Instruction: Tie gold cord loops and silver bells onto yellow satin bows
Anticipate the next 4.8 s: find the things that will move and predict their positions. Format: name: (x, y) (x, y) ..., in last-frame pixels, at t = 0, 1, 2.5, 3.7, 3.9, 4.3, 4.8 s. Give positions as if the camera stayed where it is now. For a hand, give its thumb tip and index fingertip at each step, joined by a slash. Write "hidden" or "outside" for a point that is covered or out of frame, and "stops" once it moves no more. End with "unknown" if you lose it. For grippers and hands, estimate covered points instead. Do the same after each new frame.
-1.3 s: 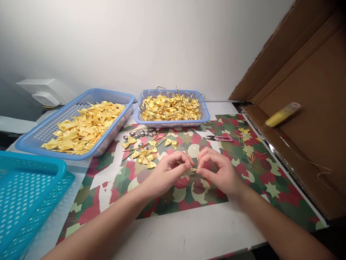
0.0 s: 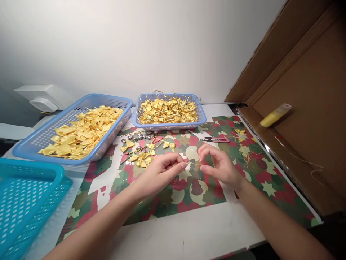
gold cord: (194, 164) (190, 170) (186, 163) (189, 169) (194, 175) (195, 167) (202, 167)
left hand: (187, 162)/(180, 174) (191, 170)/(183, 182) (183, 159)/(178, 170) (180, 172)/(170, 179) (188, 193)/(190, 190) (193, 168)/(190, 181) (200, 191)/(205, 187)
right hand: (200, 165)/(204, 164) (192, 167)/(190, 171) (191, 170)/(188, 162) (201, 164)/(200, 171) (203, 165)/(201, 171) (203, 164)/(201, 170) (208, 159)/(206, 166)

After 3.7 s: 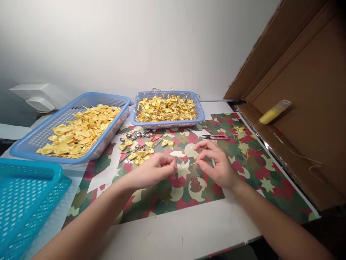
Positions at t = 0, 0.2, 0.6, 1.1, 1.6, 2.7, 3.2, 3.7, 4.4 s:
gold cord: (187, 166) (193, 173) (194, 164) (200, 164) (193, 160) (195, 166) (198, 175) (201, 198) (168, 157)
pink thread snips: (216, 137) (216, 137) (216, 137) (216, 137) (216, 140) (209, 177) (211, 178) (208, 185) (230, 156)
left hand: (178, 170)/(168, 177) (186, 190)/(189, 187) (191, 165)/(188, 179) (198, 188)/(204, 184) (189, 161)/(187, 172) (197, 171)/(198, 180) (201, 174)/(202, 185) (203, 201)/(199, 215) (163, 157)/(168, 165)
right hand: (199, 161)/(199, 169) (202, 162)/(199, 169) (201, 161)/(199, 167) (206, 156)/(204, 163) (206, 144)/(204, 140) (213, 177)/(209, 184) (212, 175)/(212, 185) (197, 176)/(190, 182) (224, 154)/(230, 161)

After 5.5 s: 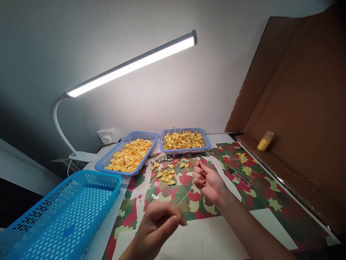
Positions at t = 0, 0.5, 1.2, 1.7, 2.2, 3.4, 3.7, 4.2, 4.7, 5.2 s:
gold cord: (185, 196) (198, 181) (209, 175) (211, 194) (213, 198) (211, 200) stops
yellow satin bow: (171, 180) (171, 180) (172, 180) (173, 180) (188, 177) (192, 183) (194, 185) stops
left hand: (180, 221)/(184, 230) outside (186, 188)/(190, 181) (172, 170)/(172, 172) (188, 171)/(184, 172) (193, 181)/(191, 180) (195, 182)/(194, 178) stops
right hand: (198, 161)/(201, 165) (205, 148)/(203, 147) (211, 141)/(210, 144) (199, 171)/(198, 175) (199, 178)/(198, 182) (200, 185)/(199, 187) (200, 185)/(199, 189) stops

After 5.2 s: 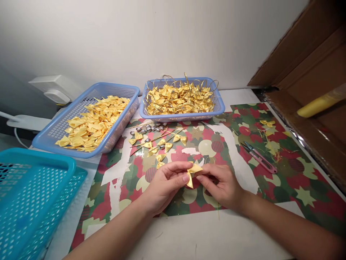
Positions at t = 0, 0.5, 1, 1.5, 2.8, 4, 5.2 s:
left hand: (191, 176)/(192, 166) (193, 178)/(193, 167) (195, 180)/(194, 170) (193, 178)/(194, 170) (190, 174)/(190, 168) (192, 178)/(191, 170) (193, 179)/(187, 177)

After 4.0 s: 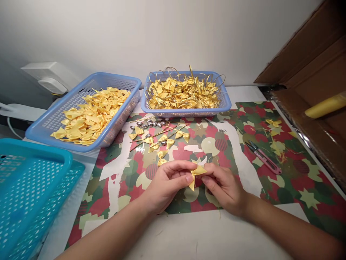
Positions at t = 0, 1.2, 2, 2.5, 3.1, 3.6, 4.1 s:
gold cord: (220, 209) (219, 210) (219, 210) (222, 202) (216, 203) (231, 201) (256, 198)
yellow satin bow: (194, 175) (195, 176) (196, 175) (199, 183) (196, 183) (194, 175) (190, 170)
left hand: (196, 177)/(195, 168) (197, 178)/(190, 176) (197, 178)/(197, 163) (202, 186)/(195, 165) (200, 186)/(193, 168) (189, 178)/(198, 174) (170, 154)/(175, 152)
right hand: (204, 177)/(201, 184) (203, 176)/(202, 184) (205, 174)/(202, 173) (201, 180)/(201, 186) (200, 181)/(200, 187) unknown

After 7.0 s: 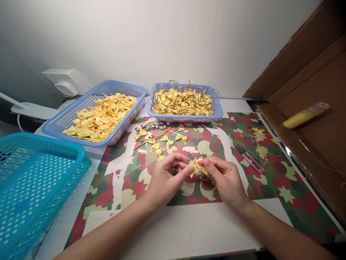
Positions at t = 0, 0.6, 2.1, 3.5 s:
left hand: (194, 167)/(190, 165) (195, 168)/(189, 169) (192, 171)/(188, 176) (194, 171)/(189, 173)
right hand: (203, 160)/(196, 166) (201, 169)/(210, 186) (201, 167)/(207, 184) (199, 173)/(211, 188)

